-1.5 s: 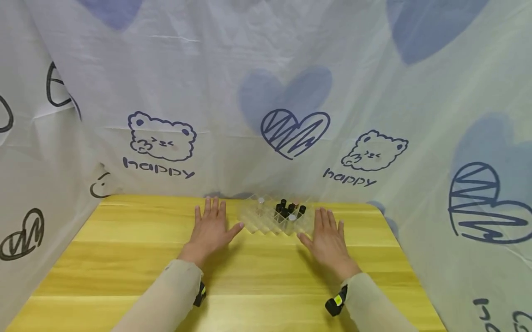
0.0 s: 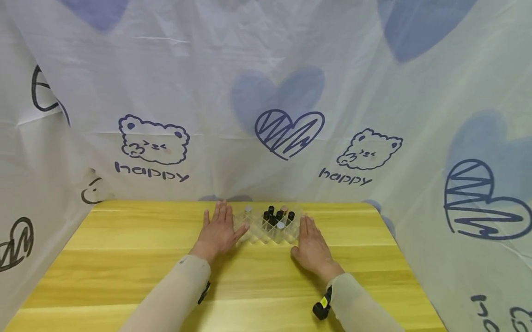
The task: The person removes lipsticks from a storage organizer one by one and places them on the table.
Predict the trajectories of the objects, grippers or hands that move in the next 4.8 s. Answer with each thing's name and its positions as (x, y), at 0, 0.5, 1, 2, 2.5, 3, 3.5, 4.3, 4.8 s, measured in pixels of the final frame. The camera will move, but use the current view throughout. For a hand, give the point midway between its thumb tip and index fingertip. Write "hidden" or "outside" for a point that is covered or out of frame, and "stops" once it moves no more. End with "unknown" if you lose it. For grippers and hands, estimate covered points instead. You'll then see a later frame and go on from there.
clear plastic lipstick organizer: (266, 224) (256, 231) (248, 238) (238, 256) (239, 264) stops
black lipstick: (291, 217) (281, 223) (272, 230) (266, 247) (267, 256) stops
rose gold lipstick: (284, 210) (274, 215) (265, 222) (258, 239) (259, 248) stops
silver lipstick: (281, 227) (271, 233) (262, 241) (254, 261) (255, 271) (255, 275) stops
black lipstick: (279, 215) (270, 221) (261, 228) (253, 247) (254, 255) stops
left hand: (239, 212) (227, 219) (217, 228) (205, 247) (205, 254) (200, 254) (198, 252) unknown
right hand: (296, 228) (287, 233) (278, 240) (268, 260) (269, 269) (270, 273) (270, 273) (268, 252) (267, 253)

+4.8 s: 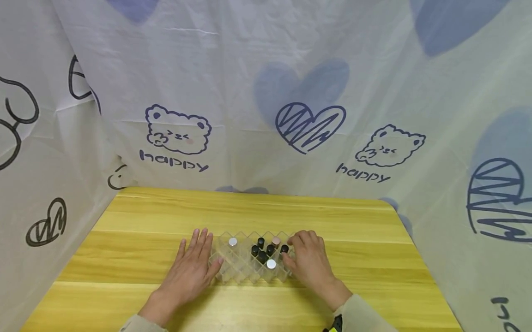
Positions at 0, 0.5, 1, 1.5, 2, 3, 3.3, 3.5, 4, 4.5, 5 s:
black lipstick: (283, 251) (283, 251) (283, 248) (285, 243) (301, 227) (310, 233) stops
right hand: (283, 245) (282, 246) (284, 244) (285, 237) (301, 221) (309, 226) stops

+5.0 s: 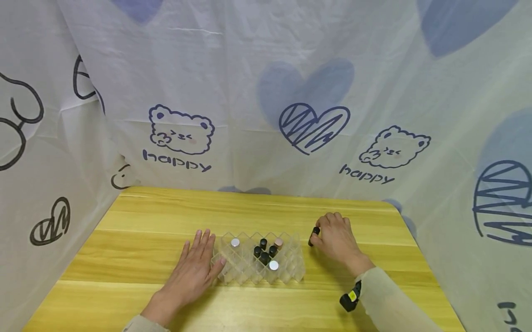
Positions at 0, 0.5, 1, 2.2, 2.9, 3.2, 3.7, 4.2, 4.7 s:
rose gold lipstick: (278, 244) (278, 244) (278, 244) (279, 243) (279, 242) (279, 242) (278, 241) (280, 238) (285, 232)
right hand: (312, 227) (306, 223) (289, 236) (277, 238) (279, 238) (279, 238) (278, 236) (280, 233) (287, 226)

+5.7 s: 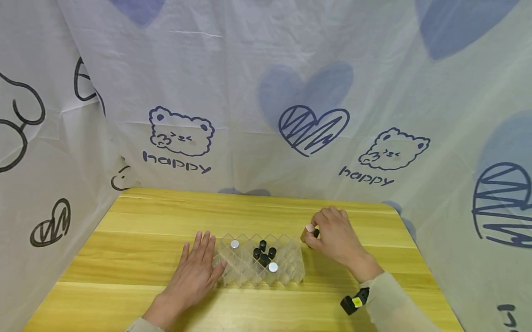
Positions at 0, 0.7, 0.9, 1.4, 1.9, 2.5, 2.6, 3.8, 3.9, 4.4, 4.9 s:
rose gold lipstick: (307, 233) (325, 238) stops
right hand: (307, 228) (324, 233) (326, 235) (322, 235) (321, 235) (321, 234) (321, 234) (322, 224) (320, 222) (286, 246) (275, 262)

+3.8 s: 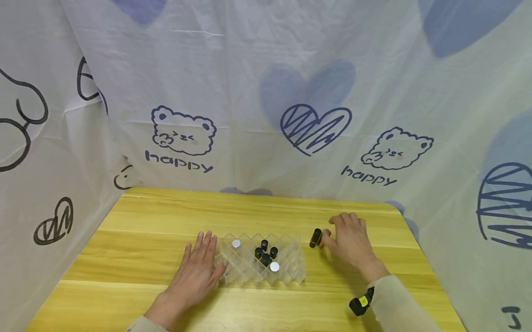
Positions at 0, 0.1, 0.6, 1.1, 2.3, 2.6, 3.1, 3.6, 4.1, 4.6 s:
silver lipstick: (274, 268) (274, 268) (274, 268) (274, 268) (275, 263) (276, 262) (276, 259) (289, 250) (311, 243) (327, 243)
right hand: (324, 224) (322, 222) (287, 246) (277, 262) (278, 260) (277, 257) (279, 253) (292, 241) (313, 236) (328, 235)

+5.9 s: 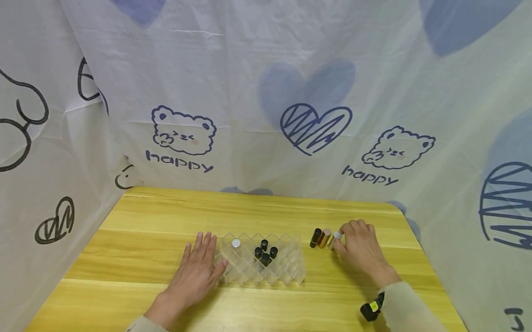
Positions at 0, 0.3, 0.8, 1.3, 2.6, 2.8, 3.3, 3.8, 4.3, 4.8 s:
right hand: (334, 233) (333, 232) (333, 231) (333, 226) (275, 245) stops

